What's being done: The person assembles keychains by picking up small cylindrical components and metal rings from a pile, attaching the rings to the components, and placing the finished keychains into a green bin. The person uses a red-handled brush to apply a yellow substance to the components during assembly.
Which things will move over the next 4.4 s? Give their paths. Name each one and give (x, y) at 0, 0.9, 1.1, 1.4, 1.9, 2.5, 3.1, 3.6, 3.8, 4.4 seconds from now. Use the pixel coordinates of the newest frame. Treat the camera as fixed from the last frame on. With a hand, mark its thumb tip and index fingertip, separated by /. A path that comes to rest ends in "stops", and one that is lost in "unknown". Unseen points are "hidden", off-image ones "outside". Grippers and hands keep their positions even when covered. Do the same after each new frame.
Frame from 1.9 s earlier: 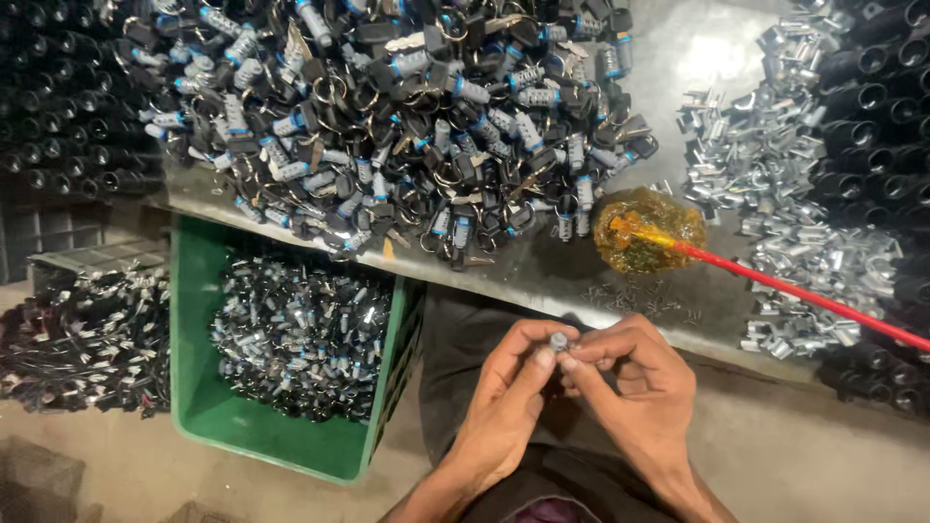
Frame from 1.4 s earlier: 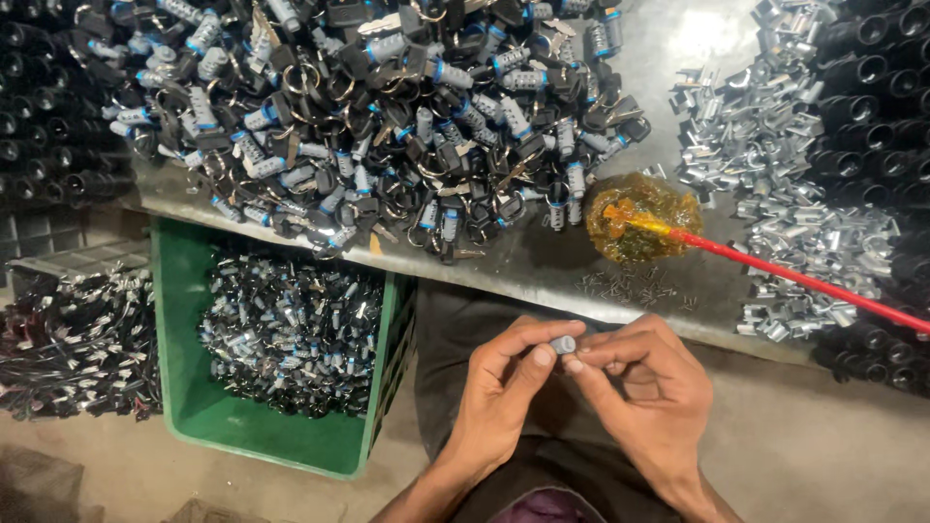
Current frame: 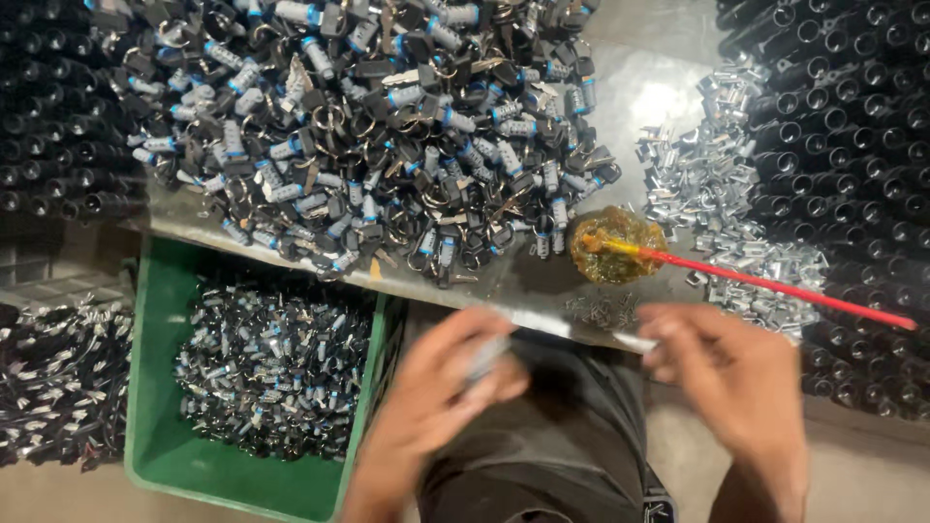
grey lock cylinder with key: hidden hidden hidden hidden hidden (494, 326) (449, 362) (461, 358) (506, 373) (598, 357)
black-headed key with metal ring: hidden hidden hidden hidden hidden hidden (489, 354) outside outside hidden
left hand: (473, 360)/(494, 338) (429, 254)/(420, 248) (407, 224)/(402, 221) (416, 291)/(406, 256) (402, 276)/(400, 254) (497, 319)/(509, 320) (452, 356)/(455, 332) (487, 369)/(492, 336) (510, 374)/(521, 351) (586, 364)/(595, 348)
right hand: (667, 319)/(653, 307) (567, 348)/(568, 336) (579, 351)/(588, 345) (592, 361)/(597, 367) (578, 363)/(584, 364) (568, 364)/(571, 356) (519, 370)/(515, 369) outside outside (611, 386)/(627, 379)

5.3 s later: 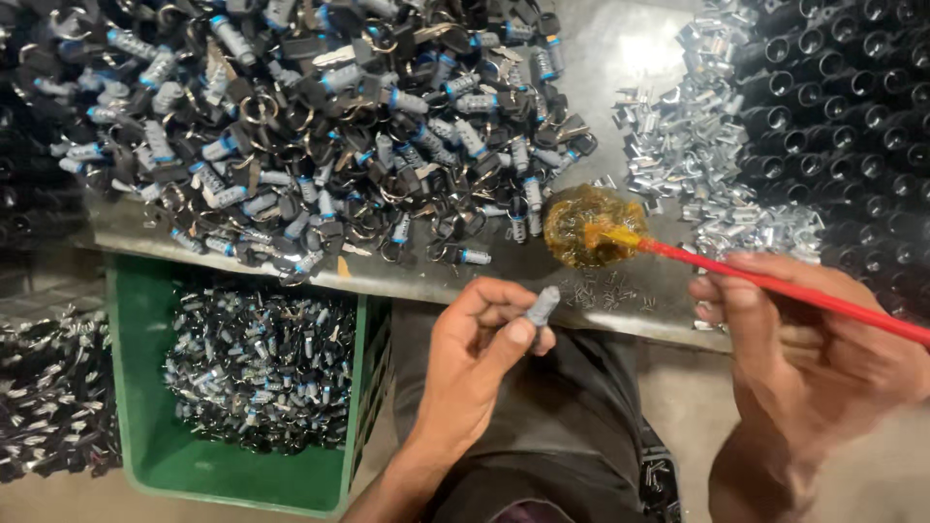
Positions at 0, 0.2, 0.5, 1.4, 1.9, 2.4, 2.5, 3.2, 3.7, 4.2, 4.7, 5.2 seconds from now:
red-handled brush: (767, 283) (758, 263) (766, 277) (740, 255) (740, 255) (740, 255) (744, 256) (771, 274) (729, 244) stops
grey lock cylinder with key: (541, 308) (551, 273) (558, 278) hidden hidden hidden hidden hidden hidden hidden hidden hidden
grey lock cylinder with key: (474, 257) (474, 257) (474, 257) (454, 308) (517, 340) (522, 348) (524, 321) (550, 272) hidden hidden hidden hidden
grey lock cylinder with key: (401, 230) (401, 230) (401, 230) (401, 230) (401, 230) (401, 230) (401, 230) (401, 230) (401, 230) (416, 242) (417, 307) (510, 337)
left hand: (525, 321)/(528, 302) (530, 286)/(544, 272) (531, 291)/(547, 280) (461, 316)/(461, 298) (508, 352)/(521, 333) (510, 361)/(525, 337) (511, 345)/(518, 319) (520, 288)/(537, 278) (349, 346)/(343, 323) (423, 258)/(407, 231) (430, 320)/(446, 297) (537, 341)/(530, 343)
right hand: (727, 257)/(734, 251) (749, 248)/(751, 238) (733, 264)/(732, 253) (545, 338)/(539, 319) (531, 356)/(540, 344) (636, 318)/(675, 268) (690, 268)/(714, 241) (740, 260)/(736, 243) (561, 335)/(557, 304) (548, 331)/(547, 299) (555, 332)/(555, 317) (549, 352)/(557, 340)

